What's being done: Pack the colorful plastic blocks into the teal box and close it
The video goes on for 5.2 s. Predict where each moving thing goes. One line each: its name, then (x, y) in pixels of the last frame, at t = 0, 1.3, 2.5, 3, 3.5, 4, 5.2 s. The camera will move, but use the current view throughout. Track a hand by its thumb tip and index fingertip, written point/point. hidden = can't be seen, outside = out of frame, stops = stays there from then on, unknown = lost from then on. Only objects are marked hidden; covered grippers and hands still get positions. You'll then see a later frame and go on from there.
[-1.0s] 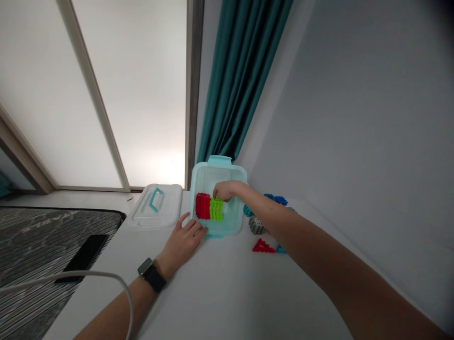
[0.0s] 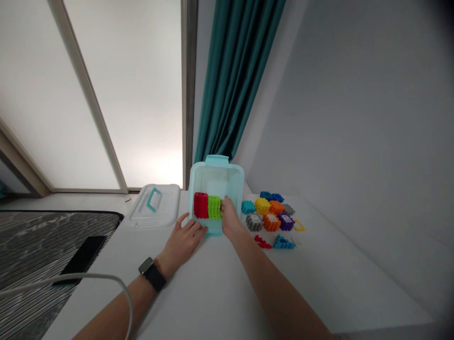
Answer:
light blue triangle block stack: (283, 243) (283, 243) (283, 243) (280, 244) (279, 247) (223, 264) (226, 261)
right hand: (224, 198)/(215, 198) (232, 205)/(221, 202) (281, 232)/(275, 232) (284, 250)/(277, 245) (278, 253)/(273, 249) (227, 272)/(224, 267) (228, 273)/(217, 253)

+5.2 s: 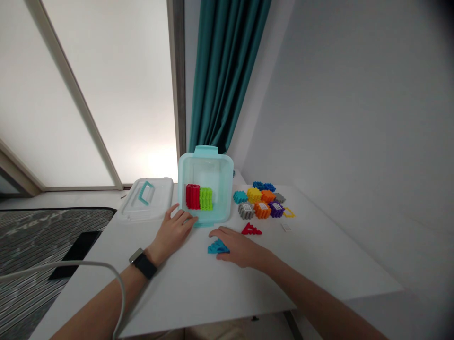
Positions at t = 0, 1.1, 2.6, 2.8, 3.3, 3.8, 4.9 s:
light blue triangle block stack: (218, 247) (217, 218) (215, 205) (215, 208) (215, 208) (217, 205) (215, 204)
left hand: (191, 223)/(198, 222) (193, 225)/(200, 223) (216, 208)/(215, 202) (217, 213)/(215, 206) (219, 216)/(216, 209) (223, 232)/(223, 218) (223, 232)/(222, 217)
right hand: (219, 258)/(209, 240) (220, 224)/(219, 213) (226, 208)/(228, 194) stops

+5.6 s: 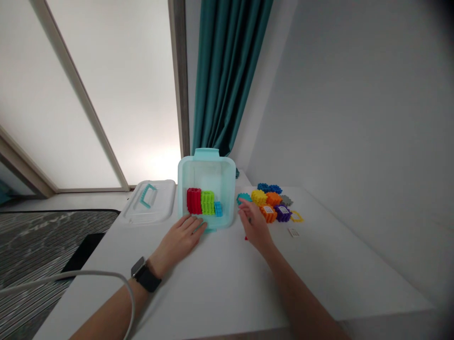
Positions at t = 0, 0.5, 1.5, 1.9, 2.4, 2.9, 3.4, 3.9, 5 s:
red triangle block: (247, 238) (255, 234) (217, 231) (212, 219) (222, 196) (222, 201) (223, 203) stops
left hand: (199, 234)/(207, 228) (206, 242)/(216, 233) (214, 237)/(212, 239) (208, 223)/(207, 226) (221, 198)/(216, 202) (224, 211)/(219, 207) (214, 231)/(214, 225) (208, 230)/(211, 227) (221, 228)/(222, 217)
right hand: (240, 211)/(238, 200) (261, 239)/(258, 230) (223, 240)/(216, 236) (240, 228)/(234, 220) (240, 233)/(231, 226) (239, 231)/(232, 222) (236, 219)/(230, 209) (224, 218)/(220, 208) (228, 225)/(224, 218)

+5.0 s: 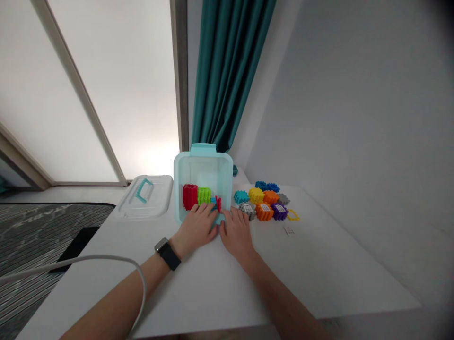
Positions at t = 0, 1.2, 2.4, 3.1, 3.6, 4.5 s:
left hand: (217, 224)/(218, 213) (220, 229)/(220, 218) (176, 215)/(174, 205) (180, 216)/(178, 202) (178, 214)/(177, 202) (178, 217)/(174, 197)
right hand: (224, 221)/(220, 214) (225, 221)/(219, 215) (220, 223)/(208, 210) (191, 195)/(184, 188) (202, 202)/(198, 183) (264, 217)/(260, 214)

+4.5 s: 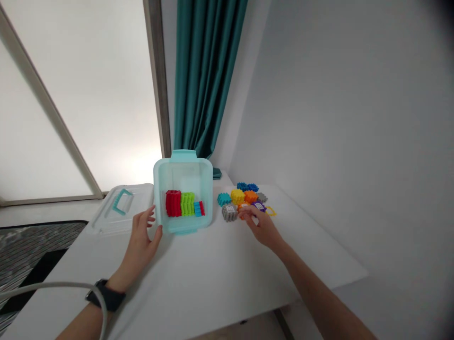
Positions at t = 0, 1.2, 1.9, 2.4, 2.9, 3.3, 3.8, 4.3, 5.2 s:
flat yellow square block: (270, 211) (271, 213) (233, 219) (194, 217) (185, 214) (185, 202) (185, 193) (188, 190) (188, 190)
left hand: (160, 226)/(155, 206) (163, 227)/(156, 206) (161, 226)/(157, 206) (179, 232)/(183, 223) (177, 216)/(181, 216) (171, 219)/(177, 214) (172, 222)/(174, 224) (174, 225)/(181, 221) (220, 221)/(226, 216)
right hand: (244, 216)/(240, 214) (273, 219)/(273, 214) (239, 228)/(237, 223) (200, 224)/(197, 218) (193, 222)/(189, 223) (190, 196)/(190, 200) (190, 195)/(187, 197) (196, 206)/(186, 202) (245, 230)/(236, 222)

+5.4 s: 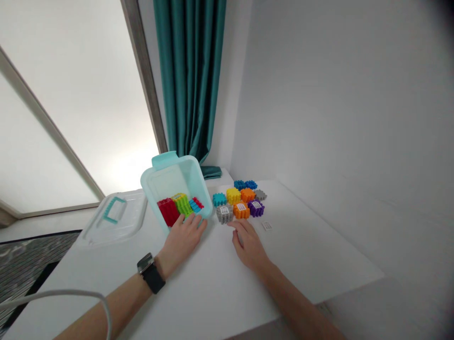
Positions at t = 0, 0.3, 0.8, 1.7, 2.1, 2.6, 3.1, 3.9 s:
gray square block stack: (225, 213) (225, 213) (225, 213) (224, 216) (220, 234) (221, 234) (218, 240) (198, 242)
left hand: (198, 230)/(203, 225) (185, 233)/(194, 228) (182, 236)/(192, 230) (218, 230)/(223, 211) (210, 253)/(214, 228) (220, 249)/(220, 218) (219, 256)/(218, 221) (191, 262)/(194, 229)
right hand: (237, 234)/(227, 227) (234, 236)/(226, 230) (234, 236)/(226, 228) (231, 232)/(230, 211) (234, 255)/(228, 230) (230, 249)/(219, 219) (227, 253)/(219, 223) (203, 253)/(193, 231)

